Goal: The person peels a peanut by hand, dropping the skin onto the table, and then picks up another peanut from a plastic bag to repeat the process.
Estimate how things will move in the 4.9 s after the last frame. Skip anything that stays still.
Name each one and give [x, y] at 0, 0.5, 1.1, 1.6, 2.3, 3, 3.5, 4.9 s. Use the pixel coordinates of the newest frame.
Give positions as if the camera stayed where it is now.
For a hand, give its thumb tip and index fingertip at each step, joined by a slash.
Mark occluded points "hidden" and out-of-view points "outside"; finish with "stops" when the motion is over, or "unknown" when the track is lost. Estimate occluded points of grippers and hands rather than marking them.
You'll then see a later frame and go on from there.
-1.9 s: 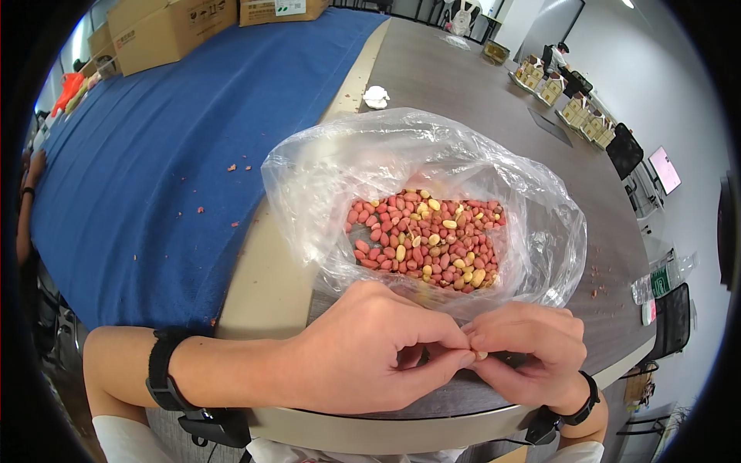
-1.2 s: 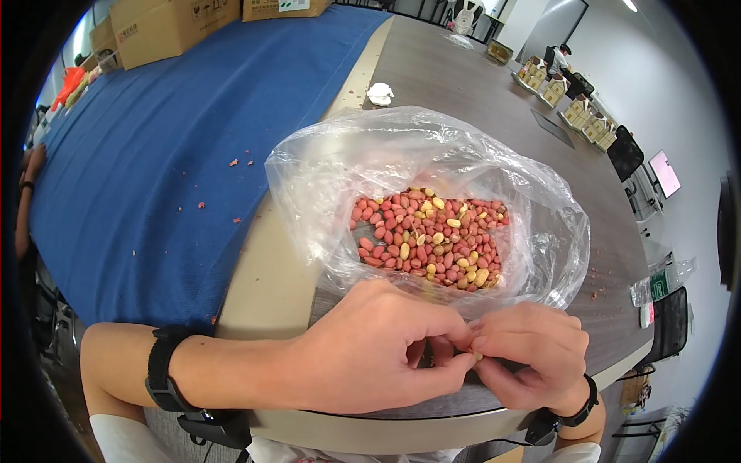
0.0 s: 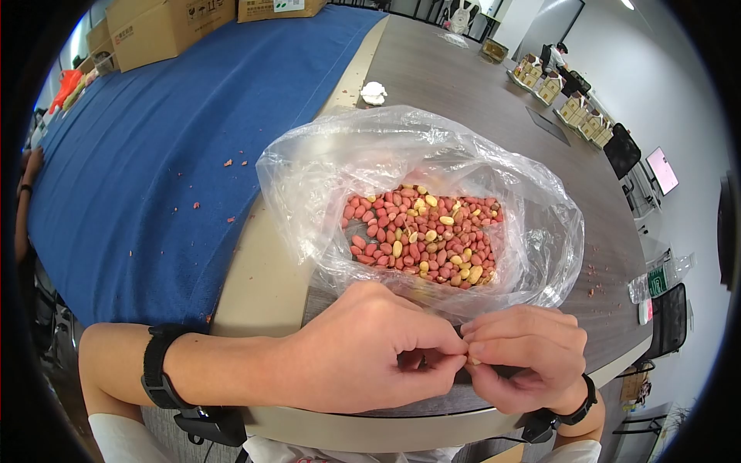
partly peeled peanut: [472, 361] [471, 360] [475, 365] [473, 364] [475, 368] [474, 359] [478, 356] [475, 336]
left hand: [450, 365]/[459, 355] [455, 368]/[458, 355] [456, 371]/[462, 359] [451, 370]/[458, 360] [451, 371]/[457, 364] [450, 364]/[457, 354] [456, 361]/[463, 346] [449, 338]/[455, 325]

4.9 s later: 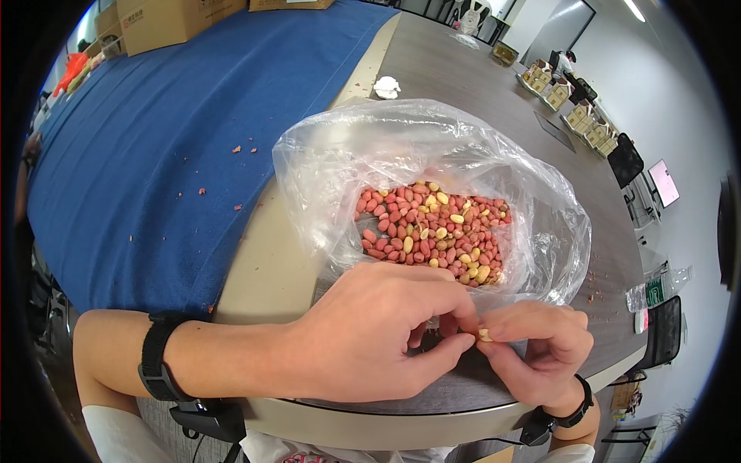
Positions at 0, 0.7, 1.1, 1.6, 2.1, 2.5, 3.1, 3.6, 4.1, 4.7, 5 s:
left hand: [459, 336]/[466, 323] [467, 349]/[475, 333] [462, 340]/[470, 326] [463, 343]/[473, 329] [459, 342]/[469, 333] [464, 341]/[472, 329] [460, 342]/[458, 333] [459, 344]/[462, 330] [445, 330]/[457, 324] [454, 337]/[462, 322] [461, 338]/[472, 323]

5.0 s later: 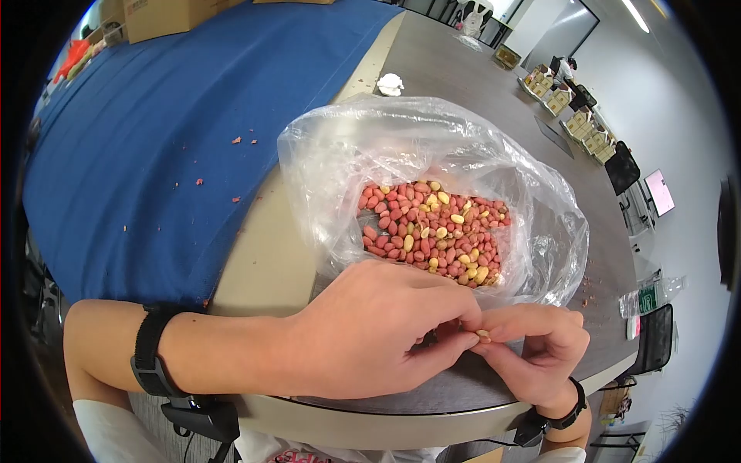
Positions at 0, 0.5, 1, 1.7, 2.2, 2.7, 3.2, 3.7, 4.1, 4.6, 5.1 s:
partly peeled peanut: [483, 336] [480, 330] [480, 333] [483, 343] [479, 348] [475, 345] [475, 349] [472, 343] [469, 348] stops
left hand: [462, 338]/[474, 323] [464, 333]/[476, 318] [462, 340]/[476, 324] [468, 352]/[473, 338] [475, 353]/[467, 342] [465, 349]/[466, 337] [463, 354]/[465, 341] [462, 354]/[467, 335] [459, 358]/[464, 344] [452, 357]/[459, 346] [452, 359]/[456, 349]
right hand: [475, 340]/[487, 328] [482, 335]/[486, 325] [479, 337]/[482, 326] [477, 340]/[484, 331] [476, 343]/[487, 333] [480, 348]/[489, 336] [480, 349]/[491, 339] [474, 342]/[483, 336] [473, 344]/[483, 339] [472, 350]/[482, 343] [471, 349]/[479, 344]

